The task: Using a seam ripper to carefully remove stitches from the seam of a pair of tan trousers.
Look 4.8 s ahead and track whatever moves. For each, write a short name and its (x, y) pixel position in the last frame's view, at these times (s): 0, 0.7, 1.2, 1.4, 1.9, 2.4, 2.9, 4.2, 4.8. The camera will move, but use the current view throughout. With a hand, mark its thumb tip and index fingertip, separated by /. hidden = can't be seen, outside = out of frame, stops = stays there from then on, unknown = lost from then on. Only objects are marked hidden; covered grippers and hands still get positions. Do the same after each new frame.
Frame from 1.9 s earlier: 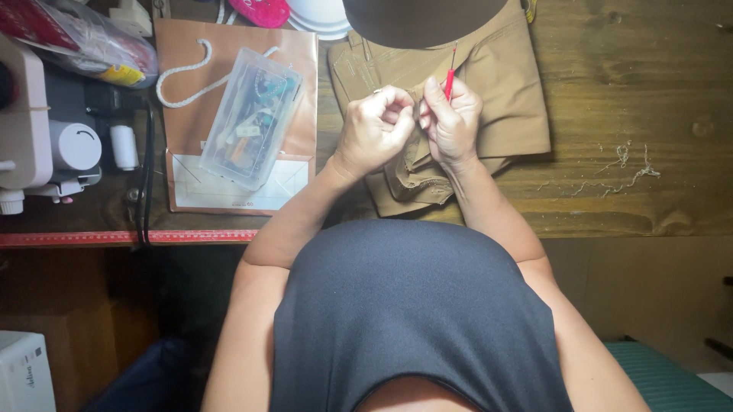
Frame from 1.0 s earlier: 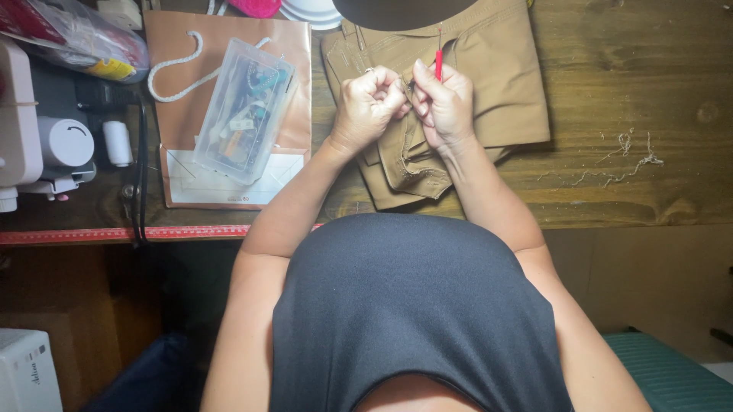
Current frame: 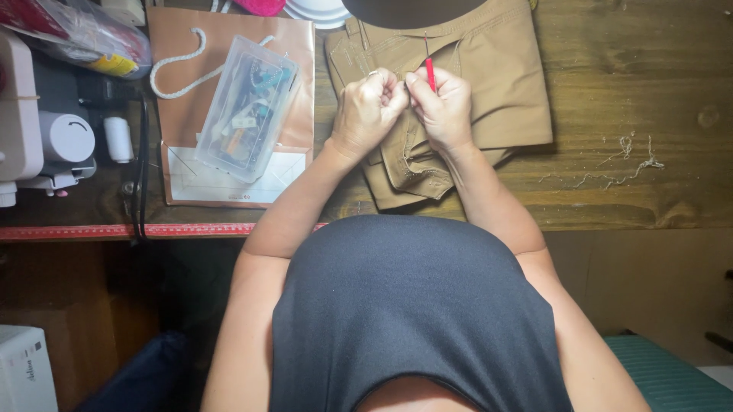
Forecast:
red seam ripper: (431, 74) (416, 106) (415, 110) (415, 108) (417, 106) (416, 105) (432, 93) (460, 86) (439, 91)
left hand: (401, 87)/(390, 97) (401, 84)/(401, 94) (400, 83)/(401, 88) (400, 84)/(400, 99) (399, 84)/(399, 93) (401, 84)/(402, 91) (418, 105)/(414, 110) (400, 81)/(400, 84) (411, 90)/(412, 87)
right hand: (407, 76)/(413, 96) (416, 107)/(418, 115) (418, 110)/(417, 121) (418, 108)/(414, 118) (420, 108)/(416, 115) (418, 107)/(418, 118) (433, 95)/(430, 103) (436, 81)/(434, 88) (419, 87)/(426, 105)

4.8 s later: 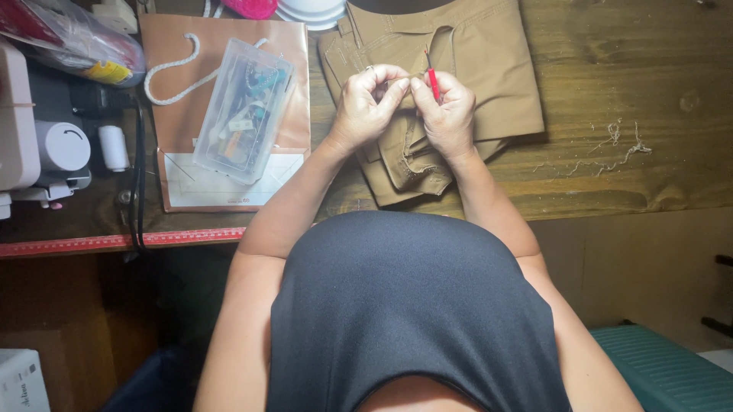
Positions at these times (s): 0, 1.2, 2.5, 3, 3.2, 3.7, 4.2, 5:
red seam ripper: (434, 84) (430, 92) (556, 60) (431, 64) (418, 41) (415, 36) (418, 35) (422, 43)
left hand: (407, 83)/(408, 81) (403, 78)/(406, 78) (394, 74)/(400, 68) (384, 74)/(379, 54) (379, 74)/(379, 54) (384, 66)/(378, 49) stops
right hand: (415, 80)/(422, 98) (417, 87)/(422, 76) (554, 68)/(552, 58) (434, 72)/(452, 55) (429, 48)/(423, 35) (415, 23)/(427, 27) (414, 25)/(423, 28) (423, 26)/(432, 31)

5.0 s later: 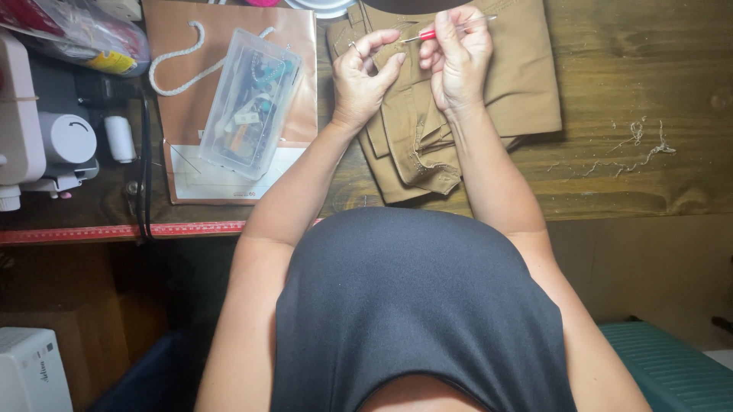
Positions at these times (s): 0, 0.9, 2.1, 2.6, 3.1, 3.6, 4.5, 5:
right hand: (442, 14)/(450, 20) (428, 32)/(440, 28) (433, 32)/(446, 30) (432, 33)/(444, 31) (437, 31)/(448, 28) (434, 33)/(445, 30) (444, 28)/(455, 28) (437, 31)/(446, 25)

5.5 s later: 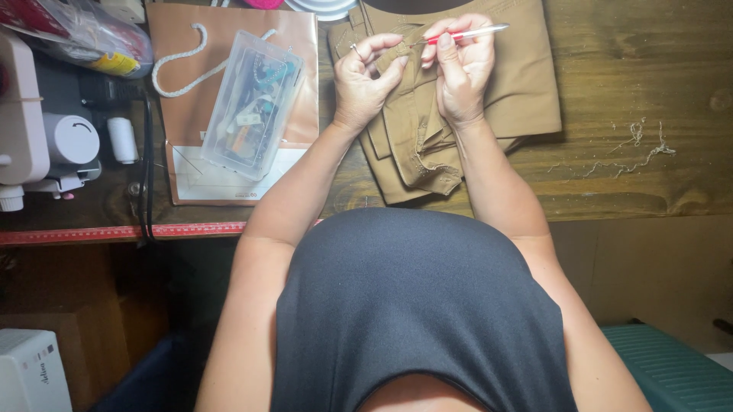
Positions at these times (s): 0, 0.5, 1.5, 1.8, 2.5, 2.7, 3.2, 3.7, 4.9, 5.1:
red seam ripper: (451, 37) (445, 37) (449, 34) (453, 44) (431, 58) (432, 58) (452, 50) (434, 65) stops
left hand: (404, 58)/(397, 40) (402, 60)/(397, 40) (404, 58)/(395, 44) (390, 49)/(386, 44) (430, 86)/(393, 56) (403, 65)/(398, 55) (398, 62)/(402, 59) (401, 63)/(407, 60) (401, 74)/(402, 71) (401, 73)/(403, 73)
right hand: (444, 32)/(455, 32) (442, 32)/(450, 28) (450, 25)/(457, 25) (433, 49)/(436, 38) (407, 58)/(417, 54) (408, 56)/(417, 55) (432, 39)/(437, 31) (419, 57)/(416, 57) (411, 72)/(416, 60) (408, 72)/(417, 67)

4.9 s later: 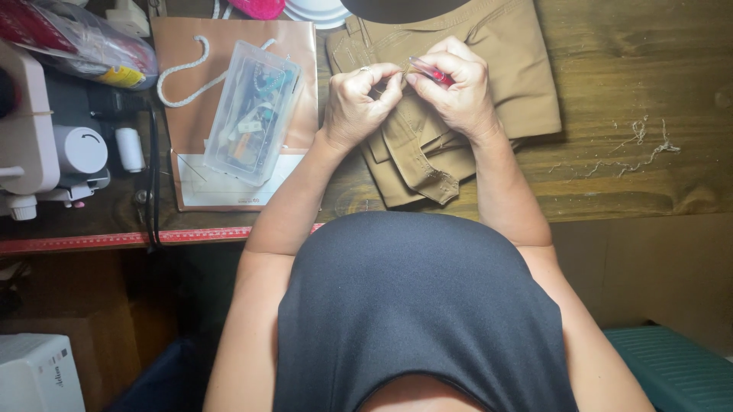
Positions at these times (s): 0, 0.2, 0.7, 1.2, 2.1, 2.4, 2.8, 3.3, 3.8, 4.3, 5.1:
red seam ripper: (433, 73) (433, 72) (432, 71) (424, 76) (427, 51) (425, 51) (404, 64) (426, 53) (416, 54) (447, 50) (422, 69)
left hand: (397, 78)/(398, 75) (397, 77)/(399, 77) (396, 74)/(400, 74) (398, 76)/(393, 80) (386, 79)/(381, 83) (385, 78)/(382, 84) (387, 78)/(382, 87) (384, 82)/(382, 86) (385, 81)/(385, 85) (382, 76)/(379, 83) (395, 77)/(381, 89)
right hand: (408, 75)/(412, 64) (405, 76)/(413, 71) (405, 75)/(412, 75) (405, 78)/(409, 80) (432, 37)/(422, 48) (423, 34)/(420, 46) (391, 39)/(402, 57) (423, 35)/(424, 44) (408, 33)/(414, 46) (442, 24)/(436, 42) (404, 76)/(407, 79)

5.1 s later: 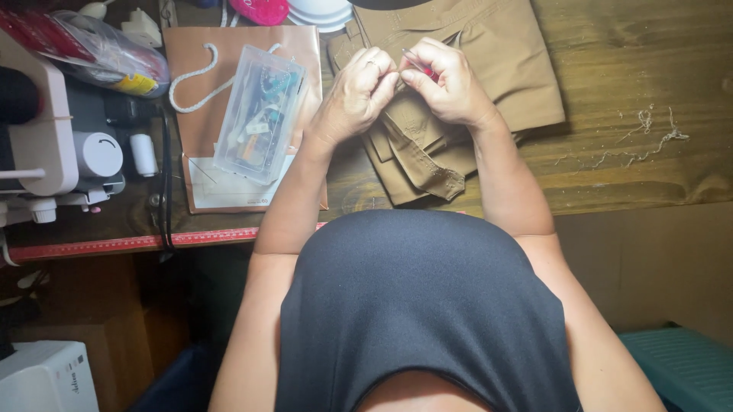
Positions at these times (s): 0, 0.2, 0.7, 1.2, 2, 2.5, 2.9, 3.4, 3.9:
red seam ripper: (421, 65) (426, 64) (446, 62) (410, 101) (414, 96) (446, 58) (417, 41) (425, 42) (440, 108)
left hand: (395, 73)/(382, 85) (399, 73)/(392, 89) (389, 68)/(384, 86) (391, 68)/(391, 84) (396, 75)/(396, 89) (388, 69)/(386, 81) (382, 68)/(380, 77) (402, 81)/(400, 95) (397, 83)/(399, 91)
right hand: (404, 73)/(408, 76) (406, 73)/(415, 80) (466, 29)/(433, 30) (409, 123)/(407, 111) (412, 109)/(409, 104) (426, 75)/(430, 52) (405, 69)/(410, 71) (417, 73)/(419, 77) (438, 118)/(443, 95)

